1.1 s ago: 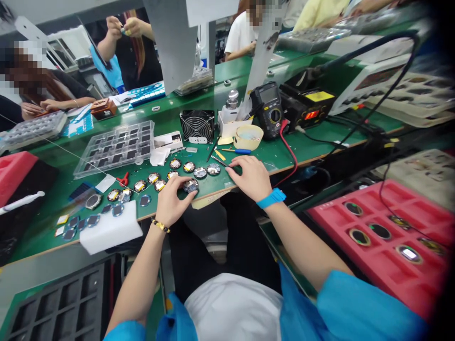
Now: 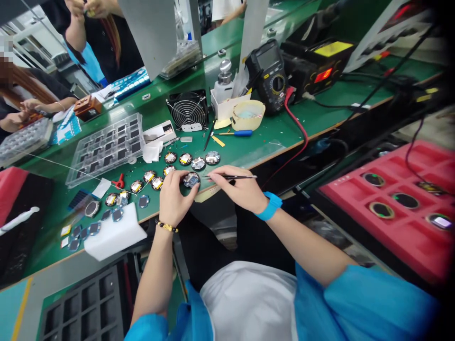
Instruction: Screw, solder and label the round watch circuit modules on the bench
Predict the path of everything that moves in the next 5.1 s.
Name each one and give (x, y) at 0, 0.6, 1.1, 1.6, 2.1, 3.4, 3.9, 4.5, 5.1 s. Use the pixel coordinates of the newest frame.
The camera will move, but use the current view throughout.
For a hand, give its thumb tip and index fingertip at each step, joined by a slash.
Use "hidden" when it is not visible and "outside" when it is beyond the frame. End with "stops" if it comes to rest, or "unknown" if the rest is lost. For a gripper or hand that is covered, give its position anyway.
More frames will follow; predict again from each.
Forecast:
black tweezers: (233, 177) (226, 180) (223, 185) (219, 196) (223, 192) (222, 189) (218, 189) (221, 188) (221, 185)
right hand: (213, 174)/(210, 178) (207, 176)/(203, 182) (204, 181)/(200, 181) (202, 187)/(197, 184) (206, 186)/(201, 182) (206, 184)/(200, 182) (203, 183)/(197, 180) (205, 184)/(201, 183) (206, 181)/(201, 181)

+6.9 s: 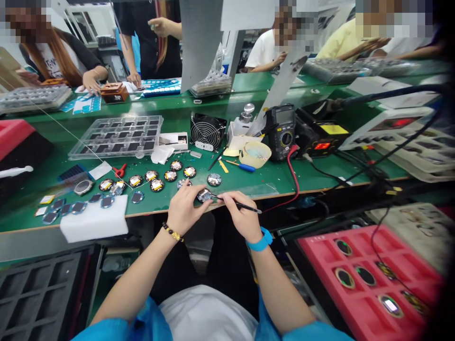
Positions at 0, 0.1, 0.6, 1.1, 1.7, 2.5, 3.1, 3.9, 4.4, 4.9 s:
black tweezers: (238, 204) (239, 204) (231, 211) (229, 211) (224, 214) (235, 211) (230, 214) (232, 212) stops
right hand: (224, 196)/(217, 199) (224, 196)/(217, 200) (218, 202)/(211, 199) (216, 202)/(209, 199) (213, 204)/(206, 201) (223, 203)/(217, 199) (219, 205)/(212, 199) (221, 203)/(214, 197) stops

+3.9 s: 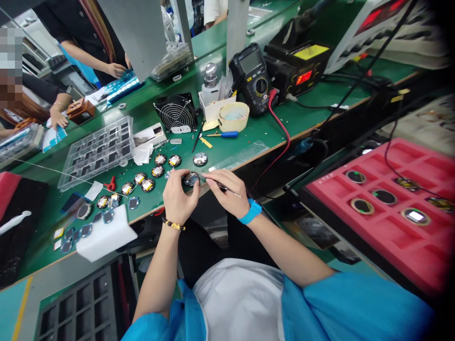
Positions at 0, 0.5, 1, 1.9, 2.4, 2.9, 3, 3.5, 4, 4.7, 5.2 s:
black tweezers: (222, 187) (220, 186) (223, 184) (236, 177) (255, 174) (257, 175) (257, 175) (258, 173) (253, 172) stops
round watch module with gray screen: (191, 179) (191, 179) (192, 179) (186, 168) hidden hidden hidden hidden hidden (181, 167) (181, 167)
round watch module with gray screen: (200, 159) (200, 159) (200, 159) (200, 159) (206, 167) (206, 168) (206, 167) (207, 163) (213, 164) stops
left hand: (197, 181)/(192, 173) (197, 181)/(191, 174) (197, 181)/(192, 177) (196, 167)/(196, 152) (213, 172)/(208, 158) (198, 172)/(207, 165) (204, 170)/(204, 162) (213, 165)/(205, 156) (219, 167)/(217, 159) stops
right hand: (209, 181)/(200, 178) (207, 182)/(200, 178) (208, 180)/(201, 178) (223, 170)/(216, 166) (240, 165)/(234, 162) (242, 166)/(236, 162) (243, 167)/(236, 163) (243, 165)/(236, 161) (238, 166)/(230, 164) (237, 166)/(229, 168) (236, 166)/(228, 167)

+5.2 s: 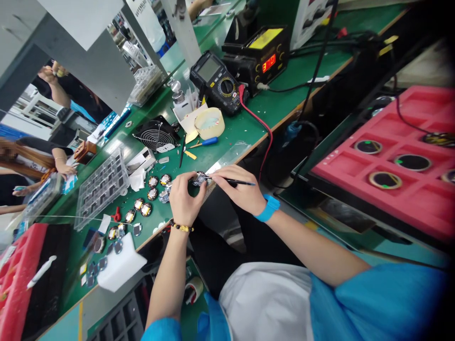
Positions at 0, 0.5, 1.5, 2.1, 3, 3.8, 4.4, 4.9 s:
black tweezers: (232, 181) (226, 188) (225, 189) (220, 194) (226, 190) (227, 180) (235, 163) (215, 157)
right hand: (215, 178)/(209, 180) (211, 184)/(204, 183) (211, 185)/(204, 182) (209, 189)/(201, 183) (212, 186)/(203, 183) (211, 179)/(204, 178) (211, 169)/(209, 165) (202, 169)/(199, 166)

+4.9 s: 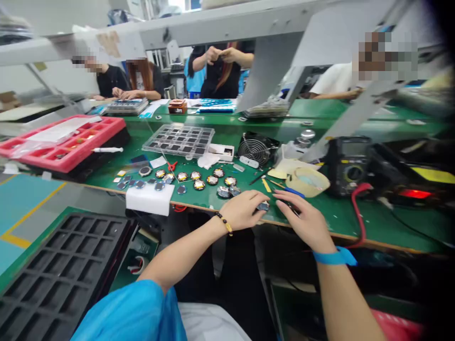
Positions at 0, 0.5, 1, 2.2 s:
black tweezers: (288, 204) (275, 191) stops
round watch module with gray screen: (263, 206) (261, 205) (250, 198) (250, 198)
left hand: (266, 212)/(270, 203) (262, 209)/(265, 205) (229, 200)/(232, 186) (194, 178)/(198, 179)

